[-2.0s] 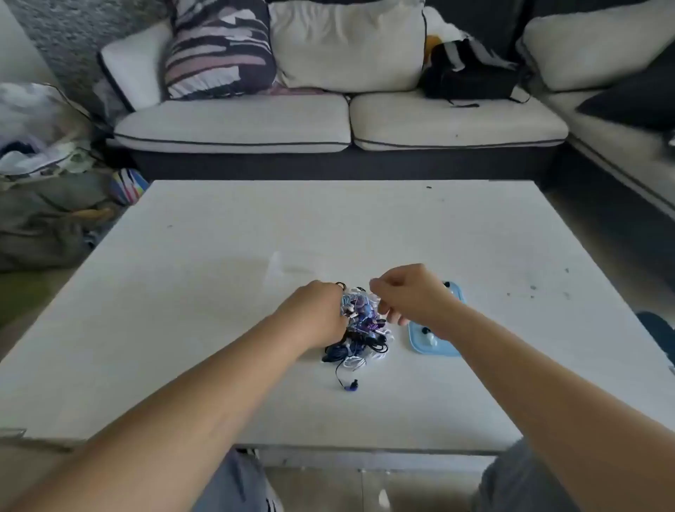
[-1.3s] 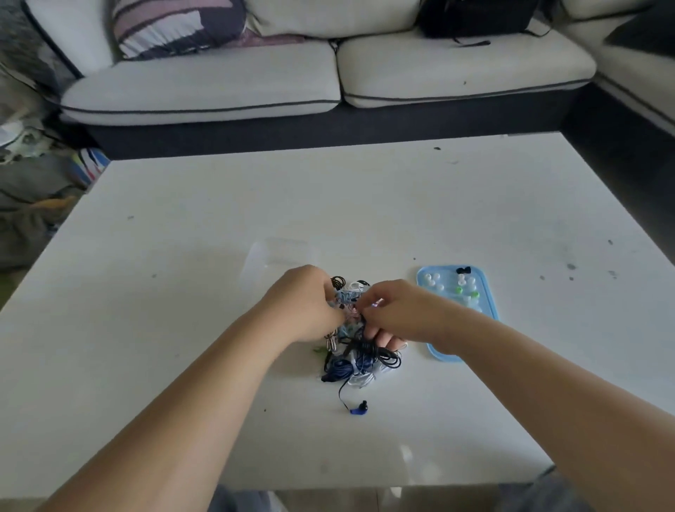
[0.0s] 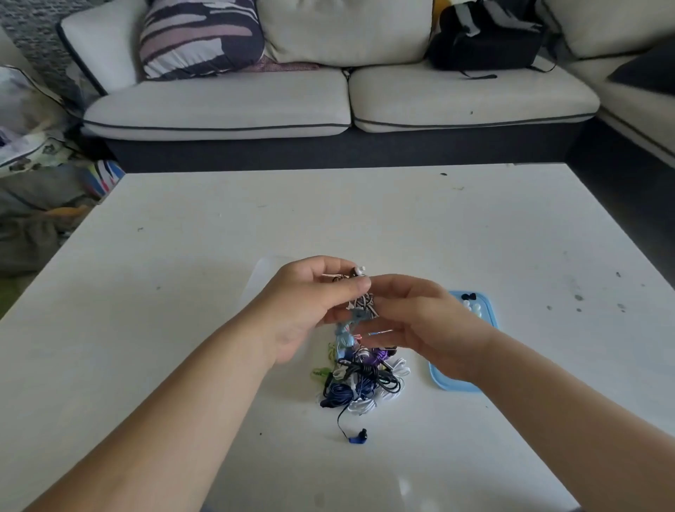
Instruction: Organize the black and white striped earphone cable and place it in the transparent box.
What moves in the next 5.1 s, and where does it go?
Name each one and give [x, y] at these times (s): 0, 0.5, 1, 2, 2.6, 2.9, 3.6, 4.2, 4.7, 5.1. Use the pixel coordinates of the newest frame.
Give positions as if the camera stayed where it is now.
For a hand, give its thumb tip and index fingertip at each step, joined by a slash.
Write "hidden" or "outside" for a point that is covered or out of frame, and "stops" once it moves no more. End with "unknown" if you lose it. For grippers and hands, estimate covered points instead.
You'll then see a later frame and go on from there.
black and white striped earphones: [359, 296] [358, 296] [382, 306] [382, 314] [400, 327] [430, 358] [422, 365] [424, 360] [427, 342] [423, 342]
black ear tip: hidden hidden hidden hidden [465, 362] [465, 362] [458, 358] [450, 334] [441, 307] [435, 301]
left hand: [367, 284]/[363, 273] [375, 288]/[372, 272] [391, 284]/[396, 285] [393, 292]/[379, 282] [405, 295]/[408, 287] [435, 312]/[438, 308] [429, 321]/[431, 315] [428, 319]/[435, 309] [424, 305]/[432, 294] [423, 302]/[427, 292]
right hand: [374, 310]/[353, 296] [382, 298]/[367, 280] [402, 311]/[392, 301] [402, 306]/[403, 300] [413, 318]/[414, 318] [438, 322]/[445, 328] [470, 350]/[472, 362] [462, 333]/[461, 338] [443, 312]/[436, 314] [442, 309]/[435, 310]

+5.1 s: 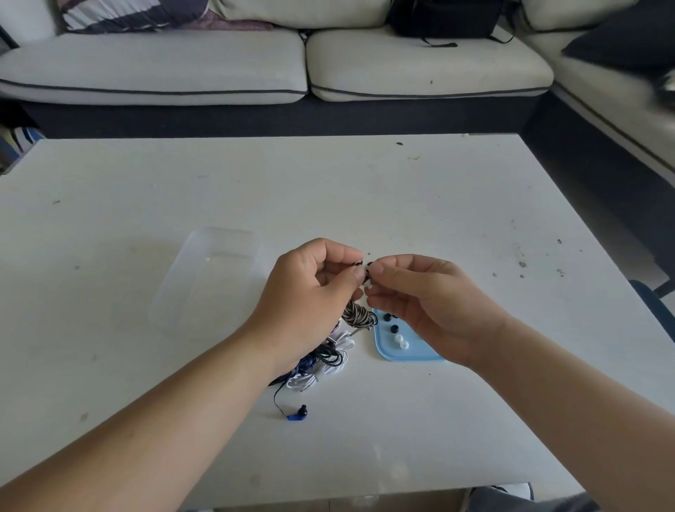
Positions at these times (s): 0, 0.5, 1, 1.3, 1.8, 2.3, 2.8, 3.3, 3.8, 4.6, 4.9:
black ear tip: [369, 267] [371, 262] [365, 257] [364, 257] [365, 256] [364, 271] [361, 272] [356, 263] [359, 264] [360, 262] [354, 258]
black ear tip: [394, 329] [394, 329] [394, 329] [394, 329] [394, 329] [394, 329] [387, 305] [377, 274] [377, 274] [377, 273] [373, 268]
left hand: [359, 269]/[362, 258] [357, 265]/[361, 254] [353, 263]/[354, 253] [355, 264]/[354, 253] [354, 260]/[360, 246] [362, 288]/[360, 257] [360, 294]/[359, 268] [358, 278]/[365, 262] [364, 277]/[370, 269] [366, 280]/[365, 264] [359, 276]/[359, 261]
right hand: [376, 275]/[371, 277] [378, 270]/[371, 275] [369, 267]/[360, 273] [370, 266]/[363, 271] [377, 263]/[364, 261] [397, 281]/[406, 290] [406, 325]/[404, 338] [387, 281]/[380, 273] [388, 278]/[374, 270] [386, 278]/[373, 276] [383, 275]/[373, 271]

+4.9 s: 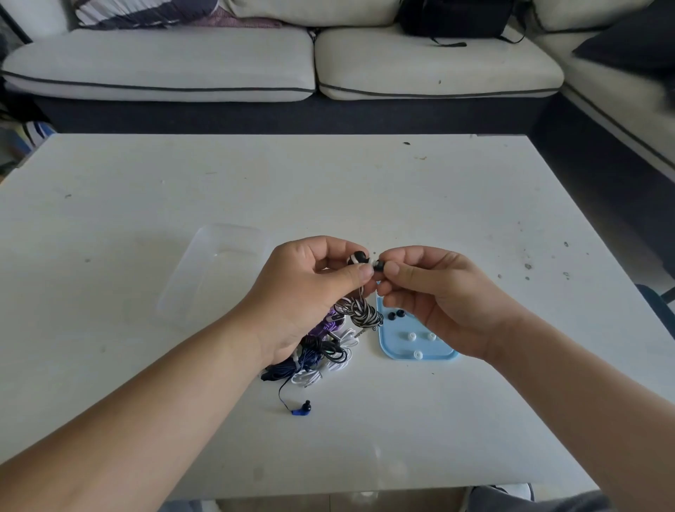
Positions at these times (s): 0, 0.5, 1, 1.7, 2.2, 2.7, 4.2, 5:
black and white striped earphones: [360, 308] [357, 300] [356, 297] [354, 295] [355, 292] [350, 296] [350, 289] [354, 298]
black ear tip: [380, 266] [375, 259] [373, 257] [370, 256] [375, 252] [362, 257] [361, 247] [365, 254]
left hand: [366, 274]/[366, 259] [365, 267]/[363, 252] [364, 266]/[362, 251] [359, 262]/[362, 251] [357, 259]/[363, 246] [355, 259]/[359, 249] [353, 257]/[354, 245] [358, 264]/[358, 244]
right hand: [389, 273]/[379, 270] [384, 264]/[373, 264] [381, 263]/[374, 265] [376, 258]/[372, 262] [382, 255]/[373, 258] [372, 266]/[365, 269] [370, 256]/[362, 259] [374, 255]/[362, 260]

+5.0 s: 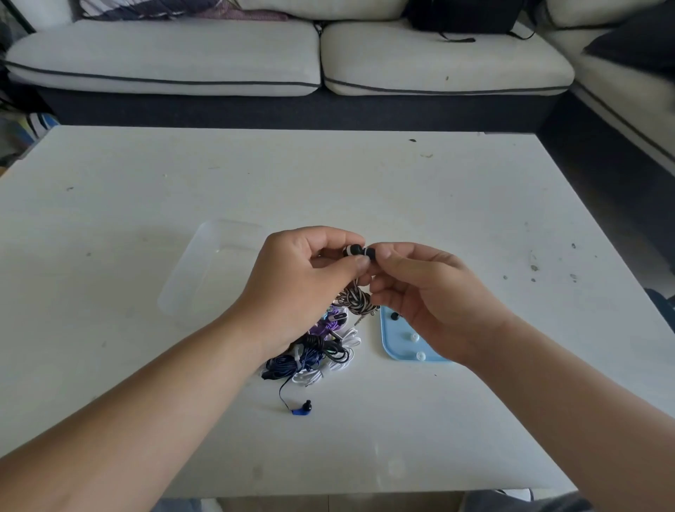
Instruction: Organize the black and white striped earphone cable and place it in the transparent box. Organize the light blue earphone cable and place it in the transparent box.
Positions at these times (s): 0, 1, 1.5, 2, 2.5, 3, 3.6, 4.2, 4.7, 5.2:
black and white striped earphones: [358, 298] [222, 245] [246, 278] stops
light blue earphones: hidden [282, 309] [282, 309] [306, 312] [278, 243] [287, 244] [306, 263] [324, 265] [367, 317] [354, 321]
black ear tip: [355, 250] [227, 237] hidden hidden hidden hidden hidden hidden hidden hidden
black ear tip: [370, 253] [232, 245] hidden hidden hidden hidden hidden hidden hidden hidden
left hand: [362, 263]/[363, 243] [210, 244]/[228, 246] [245, 235]/[245, 225] [302, 309]/[313, 306] [297, 227]/[308, 229] [329, 234]/[305, 228] [356, 272]/[362, 256] [333, 250]/[331, 232] [370, 264]/[372, 259] [365, 274]/[366, 264]
right hand: [379, 254]/[366, 259] [279, 254]/[274, 259] [325, 247]/[321, 251] [351, 314]/[337, 327] [313, 301]/[293, 255] [335, 274]/[323, 261] [352, 256]/[352, 260] [359, 262]/[344, 258] [376, 284]/[382, 286] [419, 305]/[423, 315]

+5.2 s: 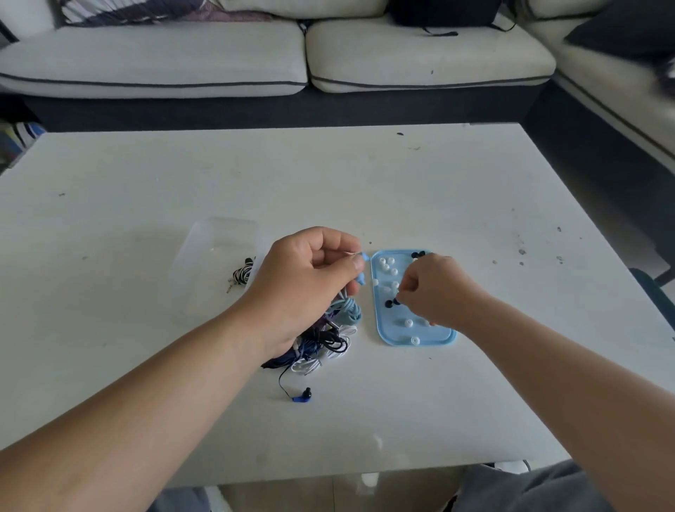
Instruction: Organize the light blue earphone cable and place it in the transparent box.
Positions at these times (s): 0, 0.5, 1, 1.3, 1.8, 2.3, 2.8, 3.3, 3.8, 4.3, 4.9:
light blue earphones: [346, 304] [345, 301] [349, 294] [348, 293] [345, 291] [343, 290] [343, 291] [345, 290] [342, 291] [347, 291] [347, 295]
black ear tip: [397, 301] [387, 280] [373, 251] [373, 247] [370, 246] [370, 241] [371, 244] [373, 241] [368, 245] [374, 243] [375, 246]
left hand: [356, 262]/[357, 252] [354, 260]/[354, 252] [355, 247]/[362, 238] [354, 246]/[361, 238] [353, 243]/[359, 238] [350, 241]/[356, 235] [350, 245]/[357, 239] [350, 243]/[358, 237] [349, 245]/[355, 240] [350, 243]/[357, 237] [354, 253]/[361, 245]
right hand: [412, 292]/[416, 301] [405, 300]/[411, 307] [381, 258]/[372, 252] [382, 256]/[373, 250] [379, 255]/[368, 250] [380, 250]/[368, 245] [381, 250]/[367, 245] [381, 250]/[365, 245] [380, 251]/[362, 245] [382, 250]/[366, 246] [380, 254]/[367, 250]

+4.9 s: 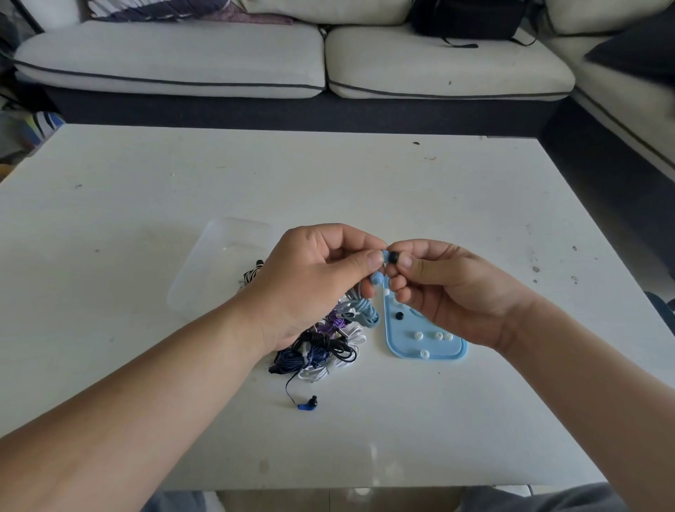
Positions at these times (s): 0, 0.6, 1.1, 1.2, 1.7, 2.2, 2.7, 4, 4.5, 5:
light blue earphones: [363, 306] [372, 307] [360, 307] [359, 306] [372, 335] [372, 335] [368, 333] [372, 308] [371, 308] [377, 311]
black ear tip: [393, 258] [398, 257] [386, 259] [389, 265] [405, 296] [419, 323] stops
white ear tip: [419, 336] [419, 336] [419, 336] [419, 336] [419, 336] hidden hidden [402, 261] stops
left hand: [372, 263]/[379, 255] [378, 261]/[387, 257] [371, 260]/[375, 258] [368, 258]/[372, 256] [386, 292]/[392, 292] [386, 293]/[392, 293] [381, 293]/[387, 292] [381, 265]/[388, 258] stops
right hand: [399, 266]/[386, 261] [403, 262]/[396, 259] [394, 269]/[385, 263] [396, 262]/[391, 258] [420, 319]/[419, 321] [434, 333]/[422, 341] [436, 333]/[424, 338] [411, 272]/[396, 264] [414, 269]/[394, 267] [410, 272]/[394, 276]

